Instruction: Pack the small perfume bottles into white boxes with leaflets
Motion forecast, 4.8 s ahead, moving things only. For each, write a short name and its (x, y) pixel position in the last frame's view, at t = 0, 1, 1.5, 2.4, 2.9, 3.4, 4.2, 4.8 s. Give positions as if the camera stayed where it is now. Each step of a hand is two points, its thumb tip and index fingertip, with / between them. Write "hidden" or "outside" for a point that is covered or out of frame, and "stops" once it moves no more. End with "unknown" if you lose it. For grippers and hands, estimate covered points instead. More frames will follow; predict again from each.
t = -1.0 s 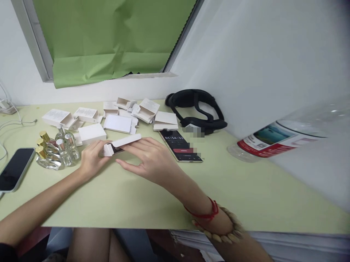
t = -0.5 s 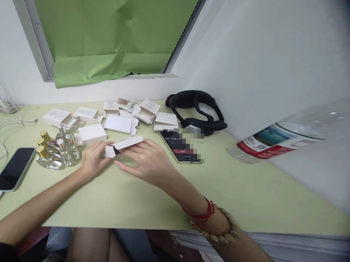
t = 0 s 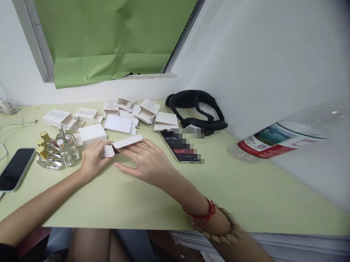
white box with green picture: (118, 148) (116, 140) (117, 142) (117, 141) (119, 145) stops
silver perfume cap: hidden hidden hidden (145, 123) (123, 143) (121, 141) (119, 138) (117, 136)
left hand: (113, 153)/(112, 145) (111, 150)/(105, 139) (110, 150)/(108, 139) (112, 150)/(110, 137) (116, 156)/(113, 144) (116, 155)/(112, 141) (109, 150)/(114, 137) (109, 149)/(111, 139)
right hand: (114, 161)/(114, 150) (124, 148)/(119, 145) (135, 140)/(129, 140) (148, 127)/(144, 125) (123, 143)/(123, 142) (123, 143)/(120, 142) (133, 138)/(124, 131) (132, 139)/(123, 134)

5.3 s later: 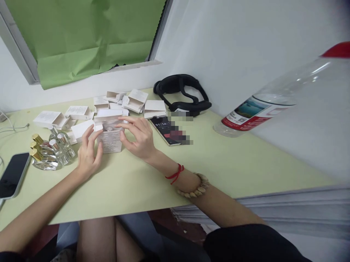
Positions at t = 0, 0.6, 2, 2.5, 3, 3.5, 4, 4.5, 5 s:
left hand: (100, 144)/(101, 131) (104, 146)/(103, 133) (102, 146)/(103, 134) (104, 147)/(109, 132) (102, 148)/(109, 135) (101, 149)/(108, 136) (106, 155)/(106, 138) (105, 150)/(106, 136) (101, 147)/(103, 132)
right hand: (121, 131)/(113, 129) (121, 132)/(111, 129) (122, 135)/(114, 131) (116, 135)/(110, 129) (121, 126)/(119, 115) (116, 132)/(111, 133) (116, 134)/(110, 135) (113, 136)/(106, 138) (113, 139)/(105, 132)

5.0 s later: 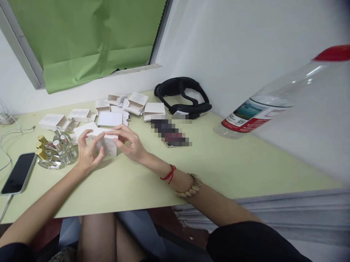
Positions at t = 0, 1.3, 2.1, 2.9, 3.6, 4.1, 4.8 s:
white box with green picture: (107, 143) outside (24, 136) stops
plain white cardboard box insert: (83, 130) (83, 130) (83, 130) (84, 132) (97, 137) (109, 140) (104, 129)
left hand: (102, 147)/(103, 134) outside (20, 134)/(4, 132) (101, 144)/(103, 140) (109, 146)/(105, 131) (103, 139)/(99, 128) (105, 138)/(99, 123)
right hand: (112, 140)/(105, 134) (105, 146)/(98, 141) (105, 147)/(100, 143) (128, 128)/(126, 123) (111, 138)/(108, 129) (116, 143)/(105, 133) (110, 134)/(105, 124)

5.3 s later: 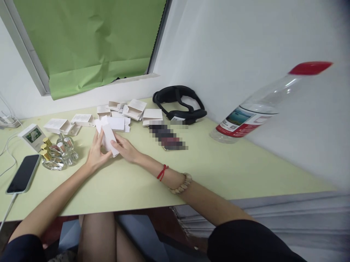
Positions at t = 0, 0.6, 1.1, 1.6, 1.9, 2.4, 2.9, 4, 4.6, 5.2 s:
plain white cardboard box insert: (108, 136) (110, 135) (111, 135) (111, 135) (111, 135) (117, 139) (117, 139) (119, 139) (120, 137) (130, 129)
white box with printed text: (72, 130) (72, 130) (72, 130) (72, 130) (72, 130) (72, 130) (72, 130) (73, 135) (94, 141) (105, 146)
left hand: (114, 149)/(105, 128) (112, 145)/(102, 125) (112, 144)/(102, 126) (111, 145)/(101, 125) (113, 146)/(101, 125) (120, 167)/(116, 135) (117, 158)/(114, 138) (87, 139)/(77, 131) (92, 136)/(88, 131) (109, 143)/(101, 134)
right hand: (109, 141)/(103, 129) (111, 137)/(108, 124) (115, 135)/(106, 125) (115, 135)/(107, 124) (115, 135)/(108, 125) (111, 141)/(110, 129) (107, 147)/(107, 137) (111, 148)/(115, 121) (111, 144)/(120, 119) (129, 121)/(135, 113)

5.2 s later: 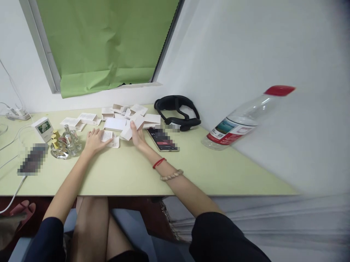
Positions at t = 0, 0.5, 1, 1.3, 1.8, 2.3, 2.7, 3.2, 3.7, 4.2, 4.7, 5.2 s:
plain white cardboard box insert: (132, 127) (128, 125) (128, 124) (138, 122) (134, 123) (133, 124) (136, 122) (141, 121) (140, 120) (136, 122) (131, 121) (120, 117)
white box with printed text: (108, 139) (107, 151) (113, 154) (106, 148) (102, 123) (109, 128) (113, 126) (118, 130) (119, 132) (120, 133) (119, 134) (115, 135)
left hand: (111, 139)/(105, 131) (115, 143)/(106, 140) (122, 149)/(117, 145) (110, 137)/(105, 136) (106, 129)/(102, 125) (113, 133)/(111, 127) (111, 137)/(113, 128) (115, 139)/(116, 134) (120, 140)/(119, 134) (118, 141)/(120, 135) (119, 139)/(117, 130) (112, 134)/(106, 121)
right hand: (131, 121)/(138, 115) (119, 130)/(138, 114) (119, 132)/(133, 116) (122, 126)/(144, 112) (136, 117)/(126, 119) (145, 118)/(127, 118) (143, 118)/(129, 114) (146, 118)/(136, 113) (133, 121)/(137, 110) (131, 121)/(134, 115) (120, 131)/(135, 111) (119, 130)/(131, 111)

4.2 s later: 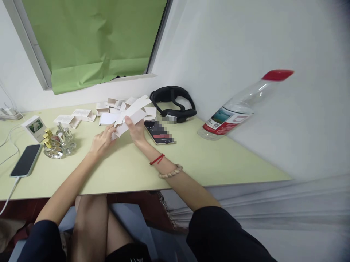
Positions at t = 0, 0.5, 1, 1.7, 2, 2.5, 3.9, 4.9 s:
plain white cardboard box insert: (130, 116) (125, 116) (113, 113) (110, 123) hidden hidden hidden hidden
white box with printed text: (114, 130) (112, 131) (108, 132) (110, 134) (107, 132) (105, 130) (112, 124) (110, 130)
left hand: (113, 137)/(114, 131) (114, 136)/(111, 126) (106, 131)/(99, 117) (106, 132)/(99, 117) (100, 128)/(100, 123) (99, 127)/(99, 123) (67, 138)/(66, 138) (72, 131)/(69, 131)
right hand: (125, 116)/(128, 110) (113, 127)/(129, 105) (113, 126)/(123, 105) (112, 127)/(113, 116) (109, 130)/(110, 124) (107, 132)/(112, 117) (116, 119)/(105, 125) (115, 120)/(107, 125)

